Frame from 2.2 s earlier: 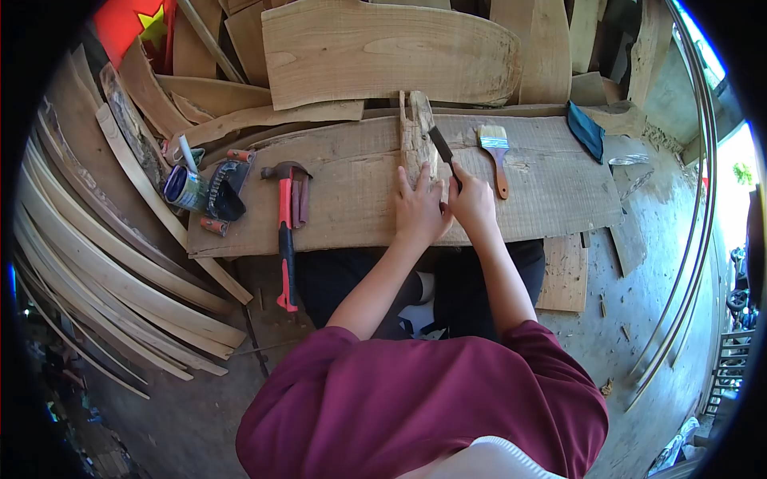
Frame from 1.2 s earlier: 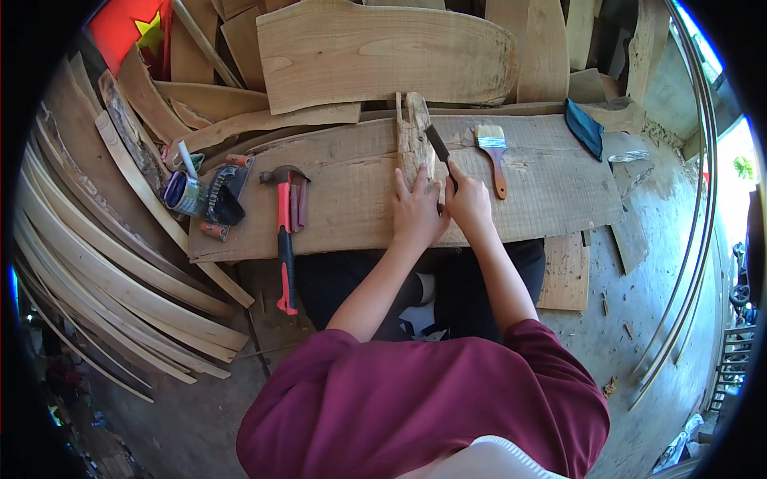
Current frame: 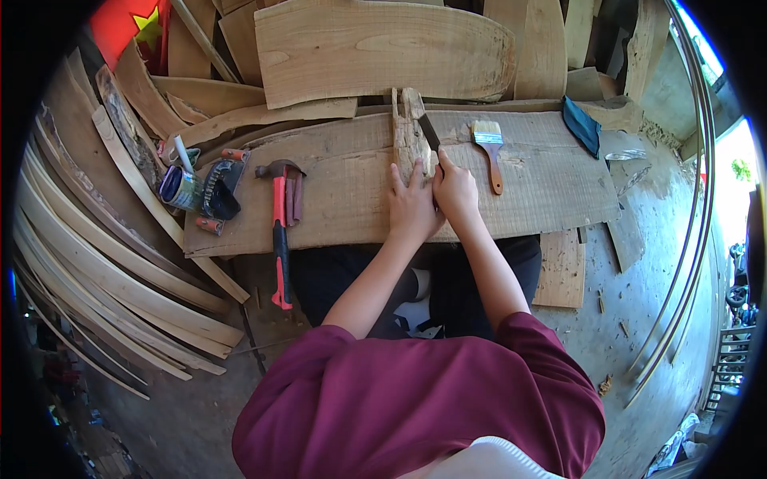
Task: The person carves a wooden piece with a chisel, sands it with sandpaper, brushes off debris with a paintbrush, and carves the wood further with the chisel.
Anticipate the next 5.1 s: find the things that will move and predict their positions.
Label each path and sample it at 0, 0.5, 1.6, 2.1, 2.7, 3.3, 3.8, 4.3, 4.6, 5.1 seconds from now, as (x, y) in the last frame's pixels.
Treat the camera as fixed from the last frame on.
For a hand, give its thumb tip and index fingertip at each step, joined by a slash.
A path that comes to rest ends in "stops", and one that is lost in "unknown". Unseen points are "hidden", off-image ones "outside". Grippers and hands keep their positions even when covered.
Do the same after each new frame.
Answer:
left hand: (444, 204)/(437, 176) (441, 205)/(422, 164) (425, 198)/(407, 161) (406, 182)/(388, 162) stops

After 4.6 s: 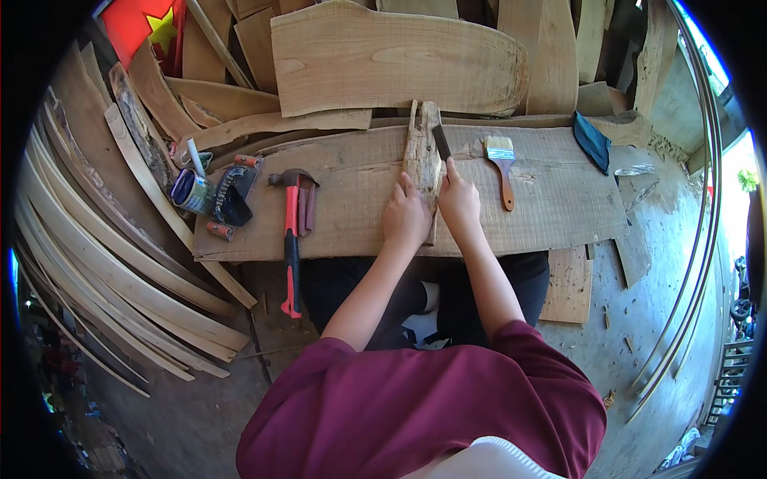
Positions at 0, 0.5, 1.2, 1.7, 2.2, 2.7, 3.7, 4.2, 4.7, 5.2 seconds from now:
chisel with blue handle: (447, 160) (447, 160) (447, 160) (451, 169) (452, 157) (464, 166) (453, 179) stops
right hand: (444, 179)/(450, 160) (443, 177)/(449, 159) (444, 175)/(450, 160) (449, 186)/(453, 170) (452, 169)/(454, 154) (463, 173)/(460, 170) (458, 196)/(459, 185) (457, 190)/(458, 179) stops

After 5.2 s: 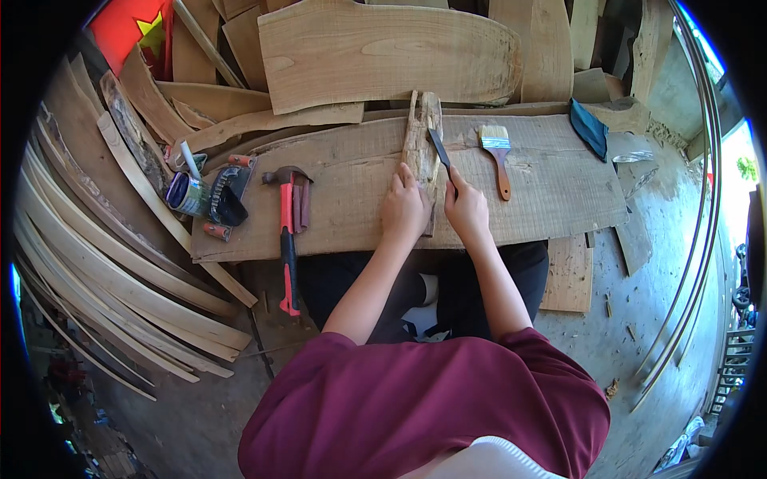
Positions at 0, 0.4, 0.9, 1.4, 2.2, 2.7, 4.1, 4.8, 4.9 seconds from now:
chisel with blue handle: (448, 166) (447, 162) (448, 165) (447, 159) (443, 150) (443, 149) (455, 145) (450, 147) (453, 152)
right hand: (449, 184)/(450, 169) (449, 179)/(450, 165) (448, 184)/(451, 166) (445, 176)/(451, 155) (442, 176)/(449, 150) (439, 172)/(448, 150) (459, 150)/(451, 150) (449, 163)/(451, 149) (450, 168)/(453, 154)

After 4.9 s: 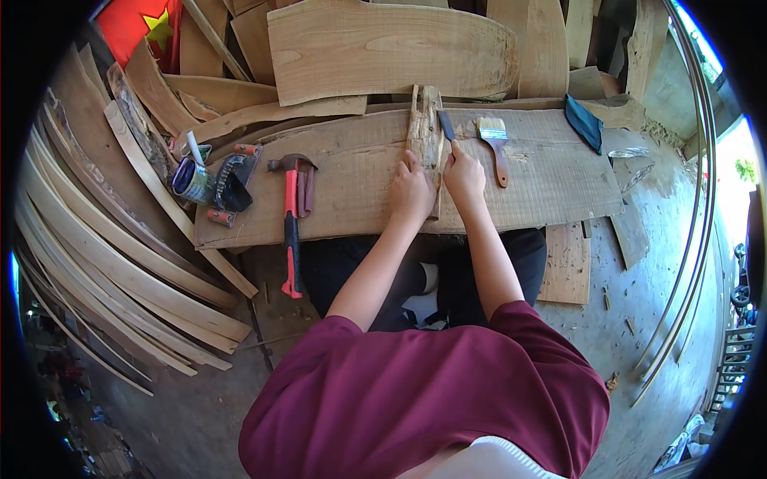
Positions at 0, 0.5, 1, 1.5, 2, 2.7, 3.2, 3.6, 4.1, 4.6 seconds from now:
right hand: (450, 156)/(452, 144) (455, 161)/(458, 160) (456, 156)/(458, 153) (448, 160)/(457, 141) (447, 168)/(458, 149) (449, 163)/(457, 149) (445, 153)/(452, 141) (448, 131)/(455, 129) (438, 148)/(444, 140) (443, 150)/(448, 141)

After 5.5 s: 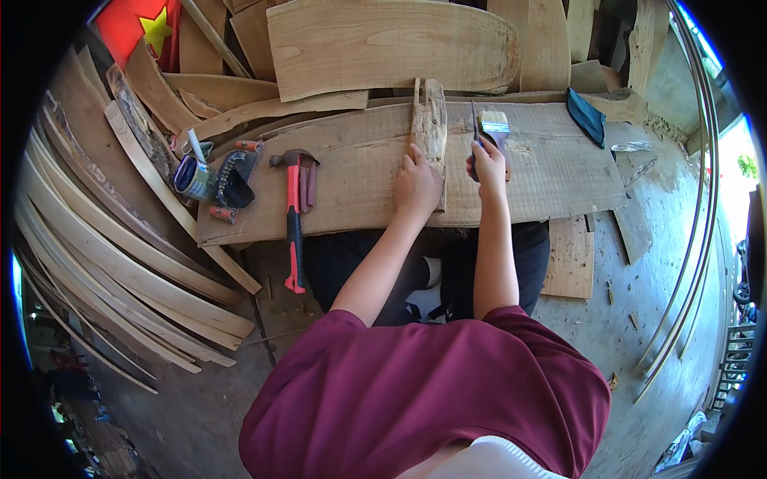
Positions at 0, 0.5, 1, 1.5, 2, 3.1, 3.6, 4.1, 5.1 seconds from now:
chisel with blue handle: (476, 134) (465, 144) (454, 133) (451, 129) (448, 130) (466, 156) stops
right hand: (472, 142)/(473, 136) (465, 169)/(475, 146) (455, 150)/(463, 141) (450, 144)/(458, 136) (448, 148)/(454, 141) (467, 170)/(469, 166) (469, 160)/(461, 156) stops

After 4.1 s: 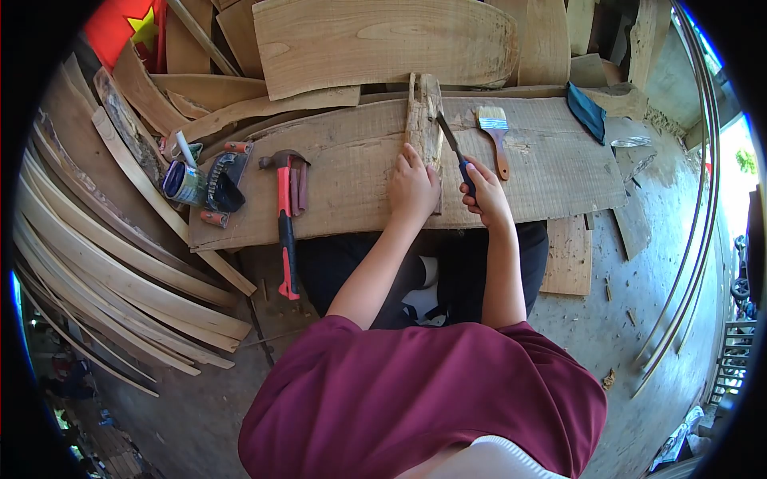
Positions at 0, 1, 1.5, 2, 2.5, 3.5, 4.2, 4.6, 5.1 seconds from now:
chisel with blue handle: (458, 152) (459, 152) (459, 150) (458, 154) (451, 154) (450, 148) (451, 137) (453, 147) (456, 150)
right hand: (468, 165)/(461, 157) (469, 166)/(462, 158) (468, 164)/(462, 157) (462, 167)/(459, 156) (454, 170)/(452, 159) (451, 166)/(455, 151) (453, 152)/(455, 138) (455, 164)/(457, 149) (458, 167)/(459, 150)

